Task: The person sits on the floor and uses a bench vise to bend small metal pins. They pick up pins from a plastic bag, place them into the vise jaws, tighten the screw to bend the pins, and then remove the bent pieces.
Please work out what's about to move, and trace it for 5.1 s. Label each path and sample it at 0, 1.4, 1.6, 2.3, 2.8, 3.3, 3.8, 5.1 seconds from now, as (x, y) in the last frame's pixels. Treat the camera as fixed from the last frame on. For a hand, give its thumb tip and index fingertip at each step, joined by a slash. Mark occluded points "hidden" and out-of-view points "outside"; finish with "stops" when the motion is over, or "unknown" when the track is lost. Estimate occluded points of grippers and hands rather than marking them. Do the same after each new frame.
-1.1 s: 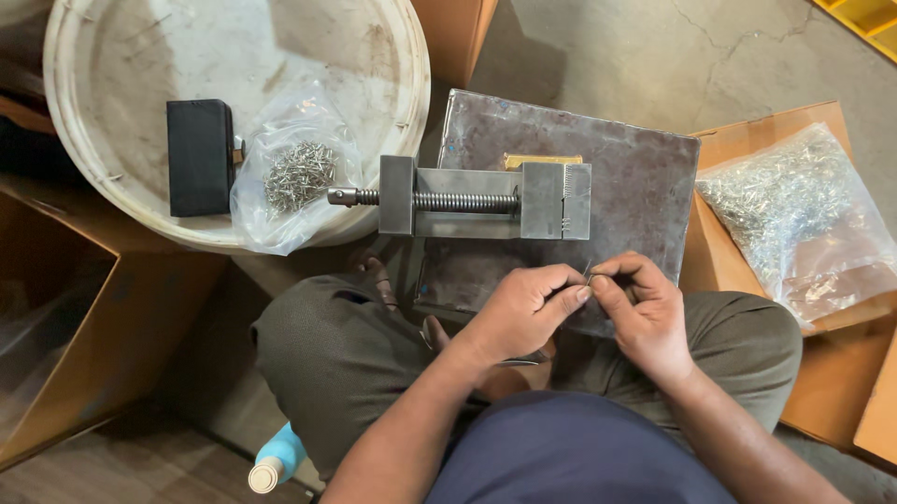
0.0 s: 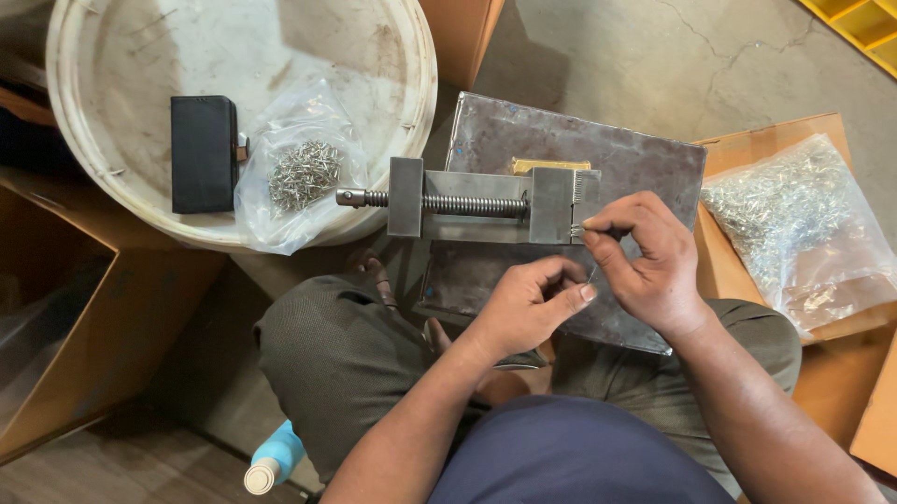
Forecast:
small metal pin: hidden hidden hidden hidden (596, 270) (593, 298) (588, 286) (575, 220)
small metal pin: (589, 279) hidden hidden hidden hidden hidden hidden (572, 291)
left hand: (591, 292)/(585, 292) (582, 283)/(584, 284) (581, 284)/(583, 284) (566, 294)/(585, 264) (564, 299)/(585, 270) (578, 308)/(590, 281) (586, 298)/(586, 285) (586, 307)/(580, 283)
right hand: (593, 234)/(596, 226) (590, 274)/(598, 267) (590, 280)/(593, 270) (601, 273)/(602, 265) (600, 275)/(601, 265) (603, 304)/(599, 302) (598, 290)/(604, 282) (586, 229)/(592, 221)

